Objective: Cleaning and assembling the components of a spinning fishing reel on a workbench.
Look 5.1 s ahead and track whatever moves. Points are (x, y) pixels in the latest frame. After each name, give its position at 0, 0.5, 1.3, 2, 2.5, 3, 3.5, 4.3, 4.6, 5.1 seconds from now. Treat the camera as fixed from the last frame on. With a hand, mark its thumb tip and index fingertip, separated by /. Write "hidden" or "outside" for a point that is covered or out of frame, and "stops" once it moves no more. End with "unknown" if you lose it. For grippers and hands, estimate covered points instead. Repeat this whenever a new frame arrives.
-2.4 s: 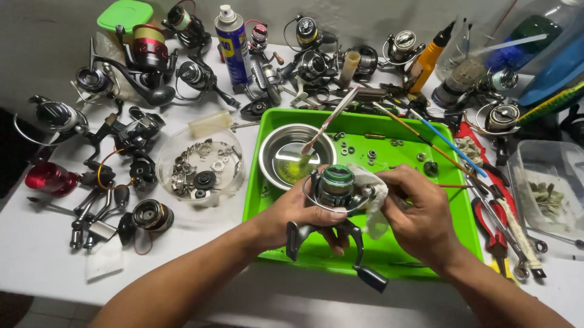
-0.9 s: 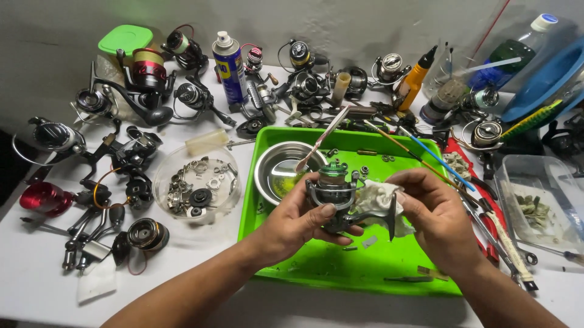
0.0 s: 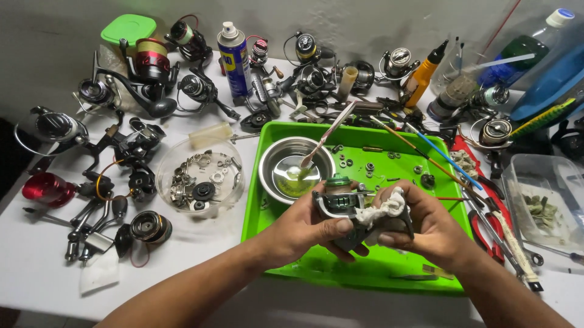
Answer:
dark spinning reel with green spool: (345, 208) (338, 193) (334, 194) (333, 194) (336, 198) (331, 191) (338, 202) (335, 198) stops
crumpled white cloth: (383, 211) (417, 171) (375, 196) (374, 196) (384, 187) (388, 188) (401, 203) (383, 212) (375, 225) (385, 213)
left hand: (348, 226)/(356, 190) (335, 207)/(341, 172) (345, 214)/(340, 175) (345, 215)/(339, 171) (352, 221)/(344, 183) (339, 208)/(332, 174) (350, 230)/(346, 181) (346, 223)/(336, 177) (348, 225)/(335, 182) (347, 220)/(334, 172)
right hand: (381, 239)/(384, 209) (421, 178)/(412, 161) (371, 226)/(363, 211) (370, 224)/(359, 202) (391, 197)/(381, 176) (391, 205)/(389, 193) (393, 202)/(408, 194) (380, 198)/(367, 192) (366, 215)/(369, 206) (383, 213)/(386, 206)

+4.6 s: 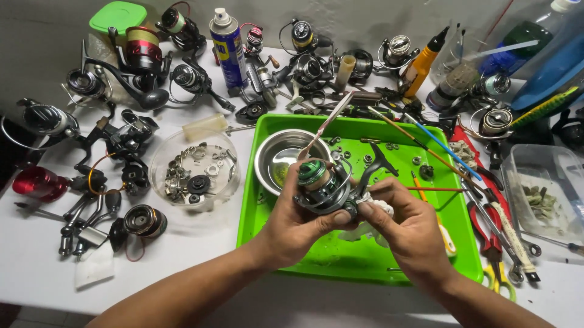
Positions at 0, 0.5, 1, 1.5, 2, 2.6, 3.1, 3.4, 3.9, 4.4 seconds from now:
dark spinning reel with green spool: (330, 193) (329, 191) (323, 187) (322, 191) (324, 191) (336, 203) (352, 204) (375, 199) (367, 199) (366, 200)
crumpled white cloth: (372, 219) (382, 207) (361, 211) (357, 218) (380, 234) (386, 232) stops
left hand: (345, 218)/(331, 174) (343, 214)/(331, 165) (336, 198)/(324, 173) (329, 189)/(322, 176) (328, 192)/(322, 180) (342, 210)/(339, 195) (350, 229)/(345, 182) (361, 232)/(341, 213) (360, 235)/(353, 238) (360, 231)/(343, 244)
right hand: (364, 208)/(366, 199) (380, 206)/(383, 199) (363, 225)/(364, 213) (362, 232)/(352, 223) (378, 228)/(377, 224) (402, 198)/(367, 184) (412, 232)/(396, 211) (410, 238)/(407, 216) (395, 238)/(392, 216) (394, 239)/(390, 216)

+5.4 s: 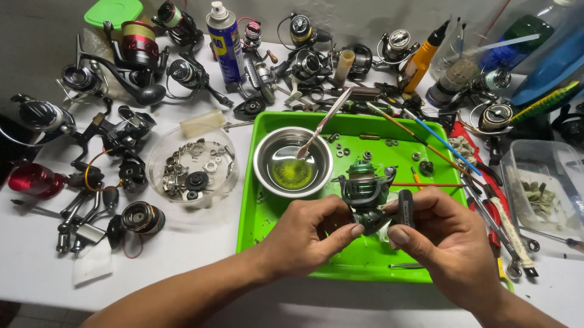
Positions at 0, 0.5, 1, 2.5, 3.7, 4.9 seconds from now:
dark spinning reel with green spool: (366, 193) (365, 194) (364, 193) (357, 213) (356, 202) (346, 208)
left hand: (359, 230)/(345, 229) (360, 232)/(346, 226) (359, 229)/(346, 228) (357, 231)/(351, 184) (339, 209)/(340, 165) (327, 203)/(331, 174)
right hand: (394, 234)/(392, 209) (395, 233)/(392, 208) (395, 232)/(391, 208) (417, 202)/(405, 197) (424, 207)/(409, 200) (376, 237)/(378, 193)

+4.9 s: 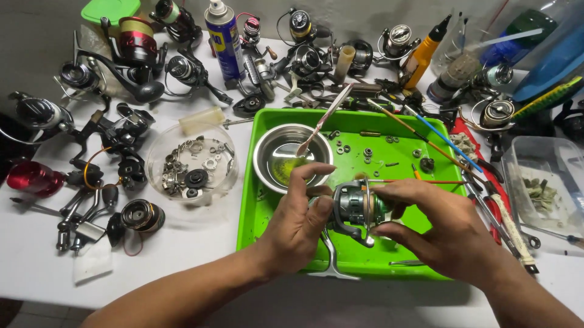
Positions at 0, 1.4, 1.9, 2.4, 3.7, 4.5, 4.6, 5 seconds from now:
left hand: (327, 201)/(331, 171) (323, 190)/(327, 173) (329, 198)/(329, 180) (329, 198)/(329, 181) (324, 193)/(327, 182) (321, 190)/(326, 179) (317, 188)/(324, 177) (324, 195)/(329, 185)
right hand: (377, 235)/(379, 191) (382, 224)/(379, 200) (375, 234)/(372, 194) (375, 231)/(370, 196) (373, 227)/(375, 191) (375, 232)/(380, 182) (386, 218)/(388, 191) (384, 221)/(379, 212)

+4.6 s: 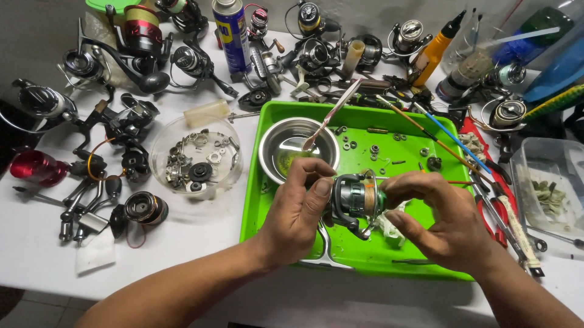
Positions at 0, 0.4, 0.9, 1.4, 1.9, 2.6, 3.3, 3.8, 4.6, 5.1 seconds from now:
dark spinning reel with green spool: (347, 200) (349, 205) (349, 207) (351, 209) (344, 191) (348, 173) (350, 169) (352, 166) (375, 198) (376, 198)
left hand: (325, 185)/(331, 173) (331, 191)/(336, 182) (329, 187)/(336, 182) (332, 191)/(344, 179) (320, 168)/(338, 170) (343, 233)/(342, 141) (346, 235)/(316, 120) (345, 229)/(317, 121) (343, 255)/(347, 142) (363, 266)/(337, 142)
right hand: (393, 217)/(395, 190) (389, 220)/(385, 210) (389, 219)/(386, 214) (388, 220)/(381, 210) (392, 201)/(387, 185) (365, 206)/(360, 193) (372, 211)/(361, 204) (375, 209)/(361, 222) (376, 220)/(359, 175) (362, 219)/(362, 175)

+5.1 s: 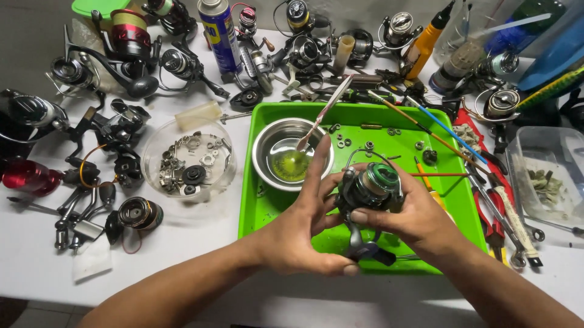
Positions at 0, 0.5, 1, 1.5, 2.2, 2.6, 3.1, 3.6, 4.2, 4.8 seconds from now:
dark spinning reel with green spool: (367, 194) (368, 194) (367, 200) (369, 195) (367, 195) (368, 192) (362, 184) (358, 186) (359, 181) (345, 168)
left hand: (354, 264)/(324, 139) (319, 246)/(325, 135) (318, 249)/(332, 133) (338, 254)/(329, 134) (348, 258)/(327, 137) (355, 268)/(331, 142) (341, 252)/(318, 131) (357, 262)/(320, 142) (348, 255)/(316, 132) (346, 240)/(293, 119)
right hand: (355, 216)/(355, 171) (385, 225)/(360, 191) (402, 227)/(349, 169) (377, 235)/(358, 180) (368, 222)/(357, 166) (371, 214)/(368, 170) (373, 200)/(368, 166) (357, 209)/(357, 168) (365, 204)/(375, 165) (369, 198)/(364, 224)

